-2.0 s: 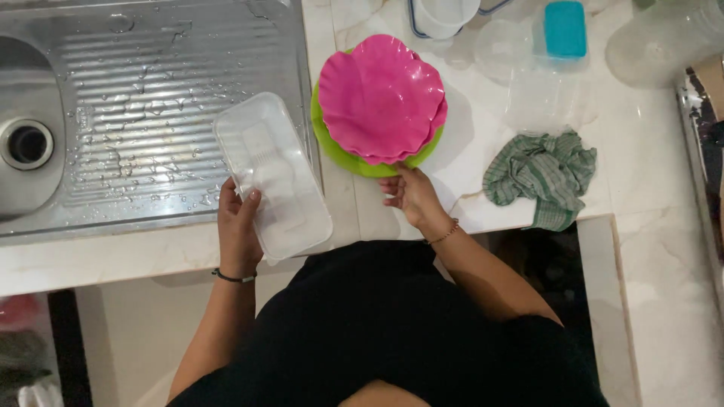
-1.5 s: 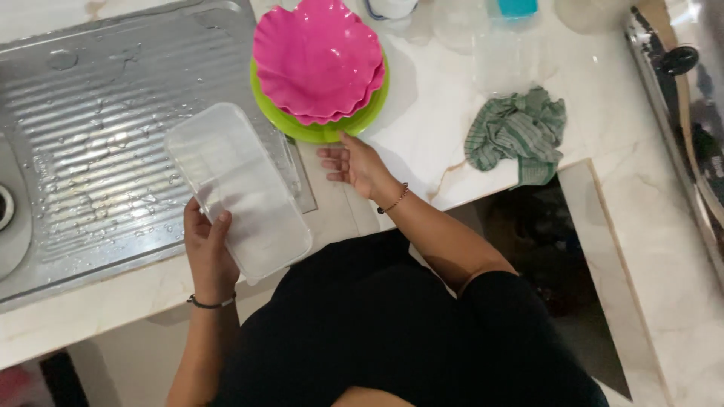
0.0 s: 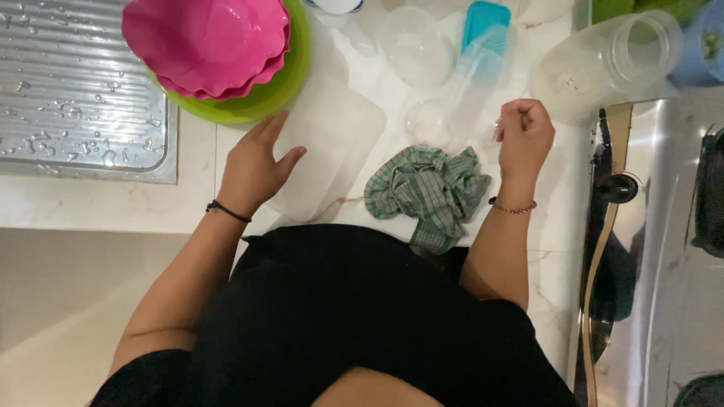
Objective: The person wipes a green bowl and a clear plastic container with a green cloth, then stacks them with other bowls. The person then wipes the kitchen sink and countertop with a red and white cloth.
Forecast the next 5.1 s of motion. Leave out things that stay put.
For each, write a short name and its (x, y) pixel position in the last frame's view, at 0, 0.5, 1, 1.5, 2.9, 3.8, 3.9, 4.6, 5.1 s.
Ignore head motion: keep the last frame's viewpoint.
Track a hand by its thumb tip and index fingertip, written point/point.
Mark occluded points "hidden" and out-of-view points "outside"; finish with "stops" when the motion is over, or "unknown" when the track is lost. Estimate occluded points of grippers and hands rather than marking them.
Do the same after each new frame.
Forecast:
long clear rectangular plastic container: (322, 149) (321, 149) (321, 149) (321, 149) (321, 149) (321, 149) (321, 149) (321, 149) (259, 110)
clear square ribbed plastic container: (475, 96) (354, 135) (331, 179) (264, 160) (297, 174) (297, 172) (298, 174) (285, 176) (258, 139)
small clear round plastic tub: hidden (376, 133) (333, 175) (435, 142) (433, 131) (434, 61) (423, 54) (370, 9) (370, 9)
left hand: (303, 152)/(284, 111) (325, 165)/(313, 129) (315, 186)/(304, 149) (237, 179)/(222, 147) (262, 172)/(254, 162) (259, 169)/(257, 158) (258, 170)/(256, 157) (239, 169)/(238, 155) (196, 167)/(179, 126)
right hand: (508, 105)/(506, 112) (392, 139)/(397, 131) (330, 209)/(327, 154) (462, 129)/(455, 120) (439, 132)/(452, 119) (462, 65)/(460, 68) (447, 51)/(450, 59) (318, 191)/(334, 155) (292, 166)/(296, 116)

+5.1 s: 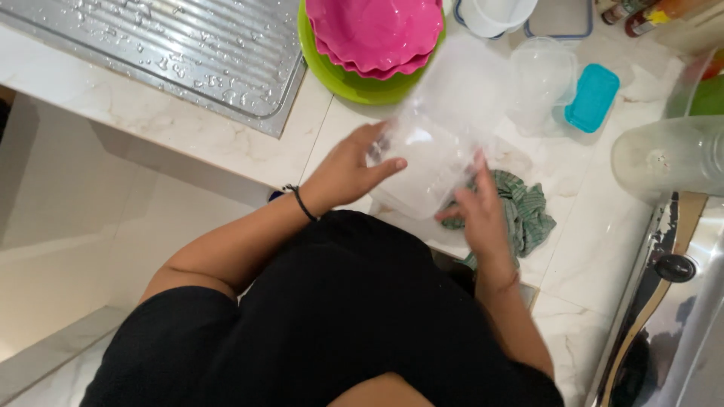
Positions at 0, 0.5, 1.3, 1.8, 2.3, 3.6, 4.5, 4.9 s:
long clear rectangular plastic container: (443, 130) (366, 15) outside stops
clear square ribbed plastic container: (424, 153) (368, 6) outside outside hidden outside outside outside
small container with turquoise lid: (592, 97) (592, 97) (592, 97) (575, 113) (586, 119) (667, 95) outside outside
left hand: (402, 163)/(394, 121) outside/(327, 22) outside outside unknown
right hand: (460, 191)/(478, 149) (413, 17)/(403, 16) (504, 167)/(522, 148) (586, 129)/(588, 128) (598, 129)/(598, 129) (662, 107)/(680, 101) outside outside

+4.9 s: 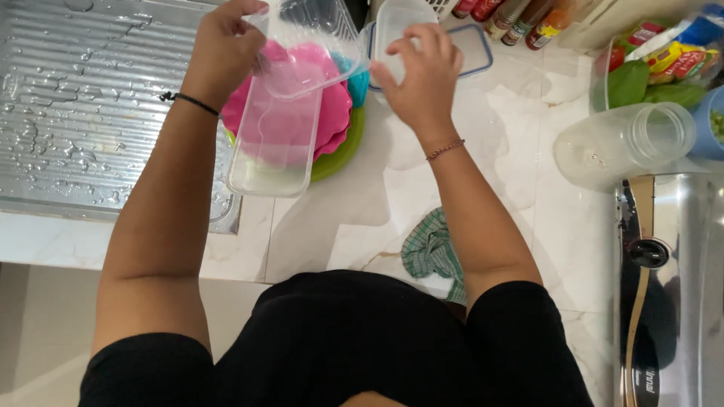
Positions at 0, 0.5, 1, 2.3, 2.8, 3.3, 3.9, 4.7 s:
clear square ribbed plastic container: (308, 47) (299, 44) (320, 33) (422, 53) stops
small container with turquoise lid: (355, 79) (355, 79) (418, 33) (422, 62) stops
green checked cloth: (430, 251) (430, 251) (430, 251) (430, 251) (430, 251) (430, 251) (473, 245) outside
left hand: (259, 38)/(266, 13) (253, 39)/(258, 8) (267, 27)/outside (271, 35)/(269, 14) (203, 153)/(218, 127) (201, 138)/(217, 115) (201, 224)/(199, 197) (129, 354)/(181, 351)
right hand: (380, 63)/(397, 45) (372, 62)/(378, 63) (432, 40)/(442, 47) (503, 48)/(502, 35) (497, 126)/(483, 116) (495, 175)/(497, 152) (458, 216)/(447, 203) outside

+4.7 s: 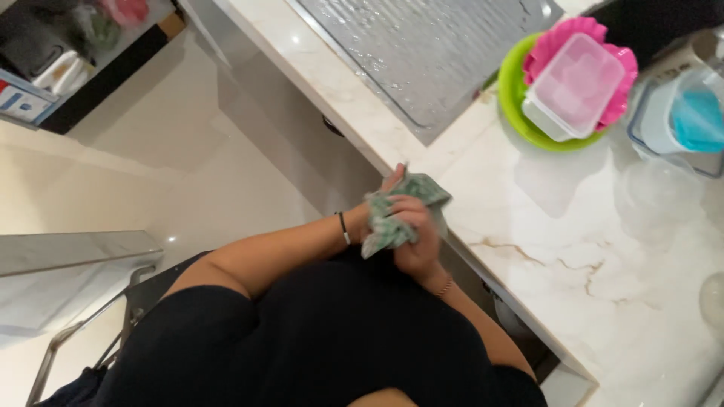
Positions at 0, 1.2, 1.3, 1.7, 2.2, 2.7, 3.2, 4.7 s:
green checked cloth: (402, 213) outside outside outside outside outside outside outside
left hand: (400, 170)/(426, 201) (231, 6)/(255, 5) outside outside outside outside outside outside
right hand: (393, 224)/(399, 215) outside outside outside outside outside outside outside

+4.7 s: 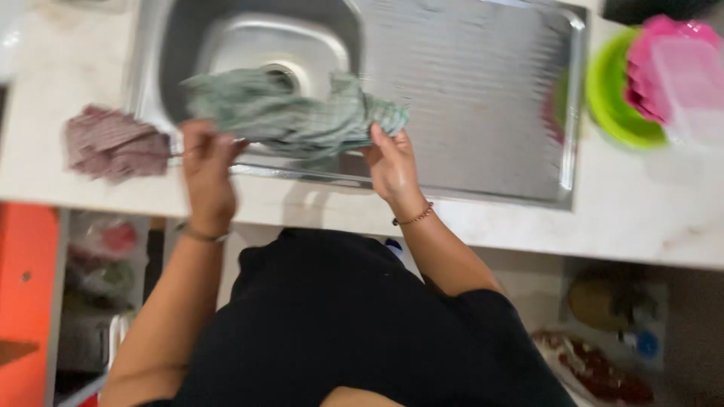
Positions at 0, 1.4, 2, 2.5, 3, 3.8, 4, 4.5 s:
green checked cloth: (294, 113) outside outside outside outside outside outside outside
left hand: (228, 140)/(214, 130) (436, 255)/(429, 220) outside (676, 183)/(687, 180) outside (660, 148)/(659, 147) (709, 117)/outside (630, 204)/(635, 173)
right hand: (375, 127)/(372, 117) (660, 292)/(652, 280) outside outside unknown

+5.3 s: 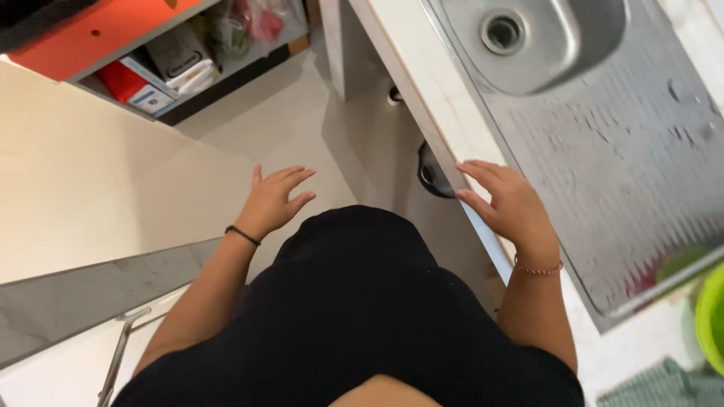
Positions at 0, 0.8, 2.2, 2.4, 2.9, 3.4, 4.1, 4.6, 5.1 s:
red and white checked cloth: hidden outside outside outside (383, 34) (525, 291) (498, 150) (543, 197) (601, 279)
left hand: (312, 196)/(311, 172) (289, 73)/(289, 55) outside outside outside (365, 15)/outside (366, 61)/(366, 18) (366, 59)/(365, 16) (368, 69)/(370, 29)
right hand: (462, 189)/(465, 164) outside outside outside (353, 47)/(364, 21) (501, 279)/(529, 284) (481, 150)/(485, 134) (577, 179)/(576, 169) (585, 266)/(617, 272)

